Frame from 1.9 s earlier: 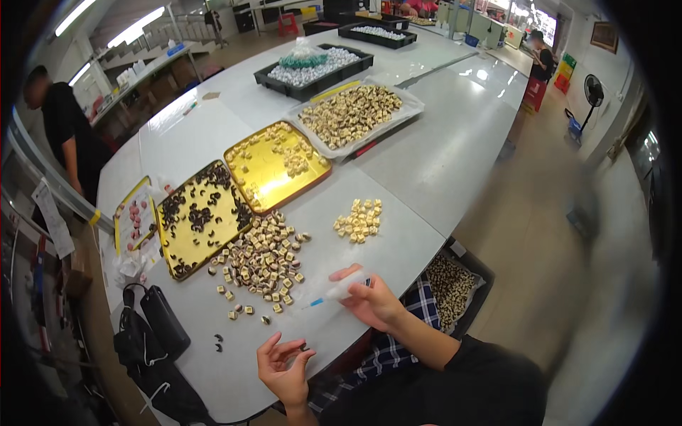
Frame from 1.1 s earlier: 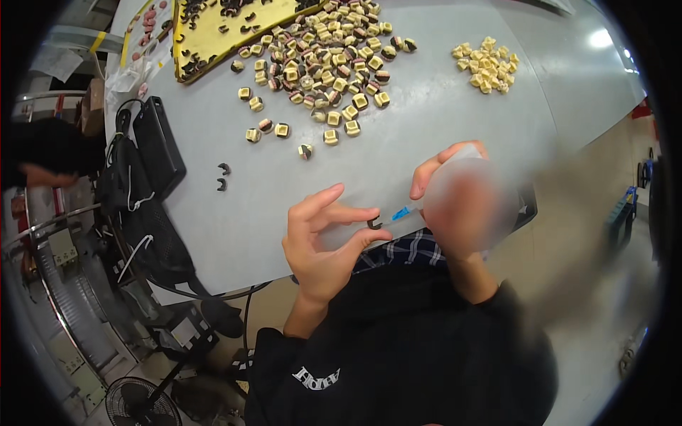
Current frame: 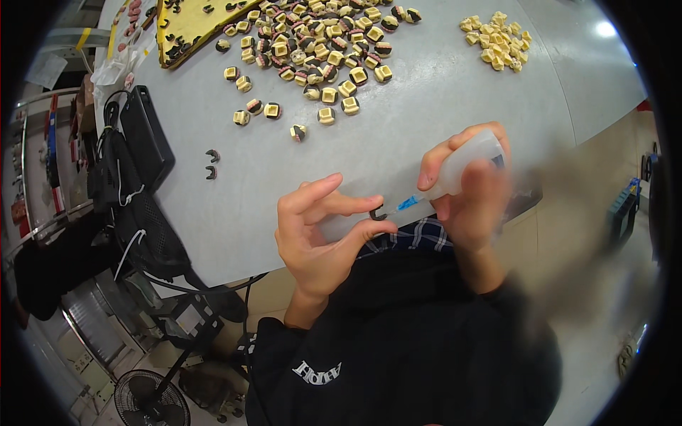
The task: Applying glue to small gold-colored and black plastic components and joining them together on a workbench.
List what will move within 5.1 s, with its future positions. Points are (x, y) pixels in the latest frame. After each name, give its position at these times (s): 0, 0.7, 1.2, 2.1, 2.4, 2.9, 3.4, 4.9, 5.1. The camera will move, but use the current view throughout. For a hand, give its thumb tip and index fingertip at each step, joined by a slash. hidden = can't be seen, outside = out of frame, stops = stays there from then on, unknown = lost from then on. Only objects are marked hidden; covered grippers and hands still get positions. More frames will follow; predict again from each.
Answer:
glue bottle with blue needle tip: (464, 165) (463, 163) (464, 170) (492, 144) (455, 126) (442, 123) stops
black C-shaped plastic piece: (376, 214) (378, 212) (378, 214) (358, 209) (360, 197) (364, 202) (364, 202) hidden hidden
left hand: (385, 218)/(334, 179) (385, 218)/(334, 178) (385, 220)/(333, 177) (375, 223)/(310, 177) (375, 214)/(310, 167) (375, 211)/(320, 175) (379, 211)/(328, 174) (391, 249)/(363, 217) (399, 255)/(383, 222)
right hand: (481, 163)/(461, 139) (478, 161)/(461, 139) (477, 167)/(461, 144) (483, 151)/(478, 127) (437, 136)/(466, 106) (515, 97)/(538, 72) (516, 70)/(520, 59) (394, 254)/(398, 214) (399, 258)/(399, 210)

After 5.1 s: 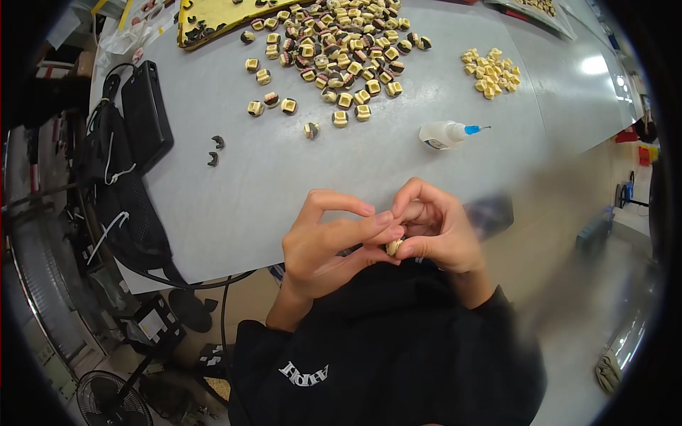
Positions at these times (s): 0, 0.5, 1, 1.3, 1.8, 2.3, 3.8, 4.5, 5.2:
glue bottle with blue needle tip: (442, 134) (442, 134) (442, 134) (442, 134) (442, 134) (442, 134) (457, 174) (441, 170) (439, 172)
black C-shaped plastic piece: hidden (394, 237) (380, 242) (377, 250) (313, 152) stops
black C-shaped plastic piece: (213, 159) (213, 159) (213, 159) (213, 159) (213, 159) (210, 161) (364, 207) (369, 217) (370, 218)
small pale gold plastic piece: (394, 247) (401, 238) (388, 241) (384, 249) (315, 152) stops
left hand: (396, 253)/(390, 216) (394, 244)/(390, 215) (390, 242)/(386, 224) (384, 238)/(383, 228) (231, 172)/(195, 155) (210, 169)/(208, 164) (372, 213)/(329, 145) (378, 232)/(347, 169) (386, 236)/(345, 161)
right hand: (398, 254)/(398, 211) (409, 239)/(418, 188) (390, 243)/(407, 195) (387, 250)/(413, 203) (376, 152)/(383, 136) (454, 192)/(468, 192) (486, 156)/(456, 133) (468, 164)/(444, 137) (474, 170)/(443, 131)

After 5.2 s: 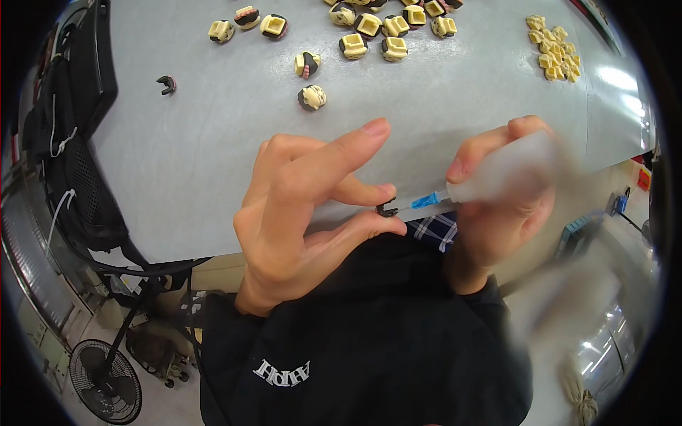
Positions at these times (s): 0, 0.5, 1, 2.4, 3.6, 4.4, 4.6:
glue bottle with blue needle tip: (503, 170) (505, 170) (502, 173) (527, 108) stops
black C-shaped plastic piece: (386, 209) (387, 208) hidden (356, 168) (376, 219) (383, 249) (386, 249)
small pale gold plastic piece: hidden hidden hidden hidden (423, 232) (390, 247) (393, 249)
right hand: (557, 191)/(508, 107) (553, 178)/(508, 105) (553, 189)/(514, 109) (558, 111)/(586, 100) (443, 250)/(437, 227) (402, 259)/(395, 196) (406, 264)/(405, 191)

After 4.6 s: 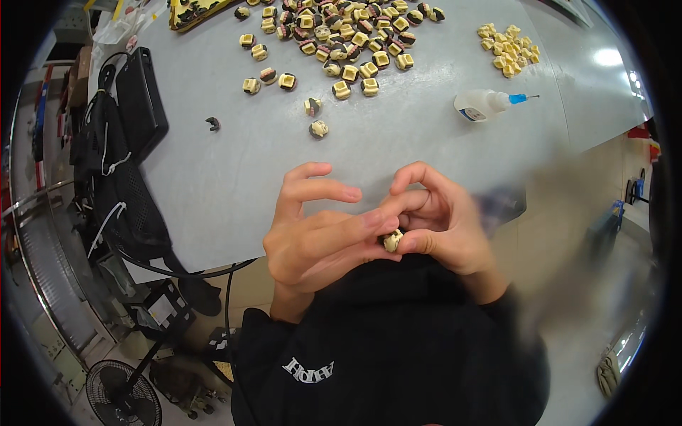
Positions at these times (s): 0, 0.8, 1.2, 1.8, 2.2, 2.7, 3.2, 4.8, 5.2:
glue bottle with blue needle tip: (481, 105) (481, 105) (481, 105) (481, 105) (481, 105) (481, 105) (481, 105) (484, 151) (492, 153)
black C-shaped plastic piece: (386, 239) (392, 249) (385, 232) (375, 211) (379, 154) (448, 82) stops
black C-shaped plastic piece: (213, 124) (213, 124) (213, 124) (213, 124) (213, 124) (215, 123) hidden (368, 190) (386, 201)
small pale gold plastic piece: (393, 241) (398, 251) (396, 270) (381, 211) (376, 158) (450, 81) stops
left hand: (396, 243)/(388, 213) (389, 250)/(391, 229) (377, 260)/(394, 260) (384, 224)/(369, 191) (301, 167)/(280, 142) (220, 130)/(206, 120) (259, 142)/(251, 126) (368, 198)/(364, 178) (392, 211)/(385, 189)
right hand: (399, 242)/(391, 188) (403, 254)/(407, 182) (399, 279)/(428, 207) (386, 215)/(376, 167) (375, 180)/(388, 137) (461, 183)/(481, 178) (502, 151)/(524, 147) (514, 144)/(475, 113) (523, 157)/(484, 129)

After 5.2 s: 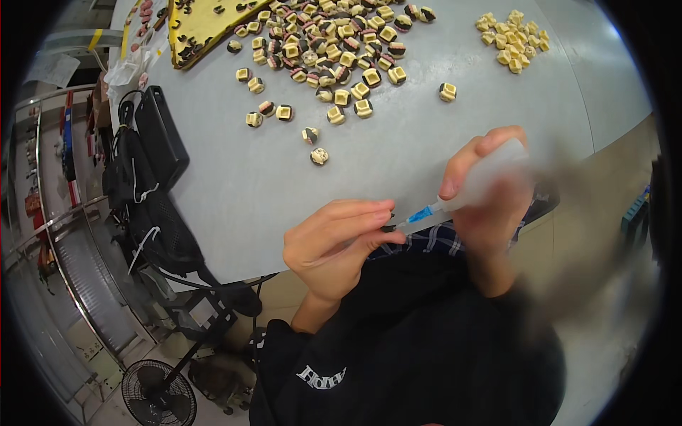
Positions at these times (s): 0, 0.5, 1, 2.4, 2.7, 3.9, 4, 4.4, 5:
glue bottle with blue needle tip: (485, 176) (480, 181) (482, 181) (488, 178) (486, 179) (565, 146) (549, 134) (498, 111) (492, 108)
black C-shaped plastic piece: (388, 223) (390, 228) (392, 229) (392, 230) (393, 228) (377, 213) (366, 211) (363, 204) (374, 209)
left hand: (397, 230)/(384, 212) (401, 235)/(384, 213) (402, 236)/(385, 214) (407, 242)/(384, 217) (407, 239)/(386, 215) (381, 219)/(368, 205) (372, 219)/(360, 205) (371, 209)/(359, 194) (385, 216)/(372, 200)
right hand: (521, 178)/(482, 144) (509, 188)/(478, 147) (517, 186)/(479, 148) (520, 182)/(478, 148) (519, 183)/(478, 148) (553, 155)/(560, 129) (517, 139)/(546, 119) (500, 123)/(517, 94) (529, 64)/(528, 46)

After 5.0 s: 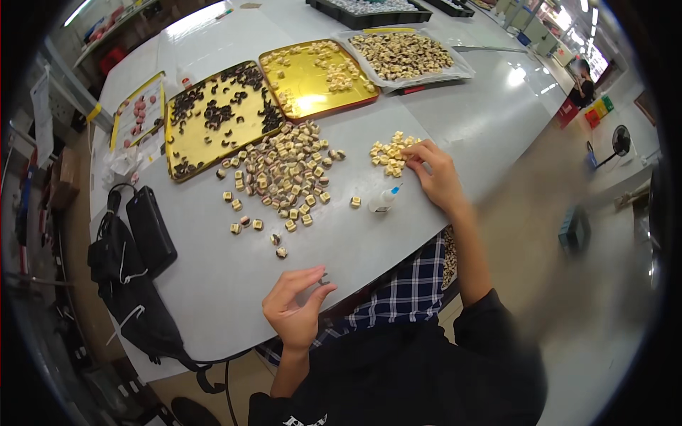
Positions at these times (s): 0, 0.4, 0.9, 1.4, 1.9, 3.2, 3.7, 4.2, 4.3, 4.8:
black C-shaped plastic piece: (323, 279) (333, 279) (333, 284) (332, 288) (340, 289) hidden hidden hidden hidden hidden
left hand: (330, 285)/(321, 272) (339, 285)/(326, 272) (343, 292)/(328, 277) (343, 297)/(328, 281) (348, 298)/(337, 279) (287, 293)/(266, 276) (290, 291)/(274, 276) (299, 293)/(286, 281) (301, 293)/(290, 281) (295, 289)/(289, 277)
right hand: (411, 165)/(409, 154) (425, 212)/(435, 205) (348, 283)/(349, 278) (346, 289)/(347, 277) (348, 292)/(339, 269) (276, 173)/(268, 161) (219, 132)/(239, 82) (187, 127)/(185, 96) (187, 124)/(185, 98) (213, 123)/(206, 91)

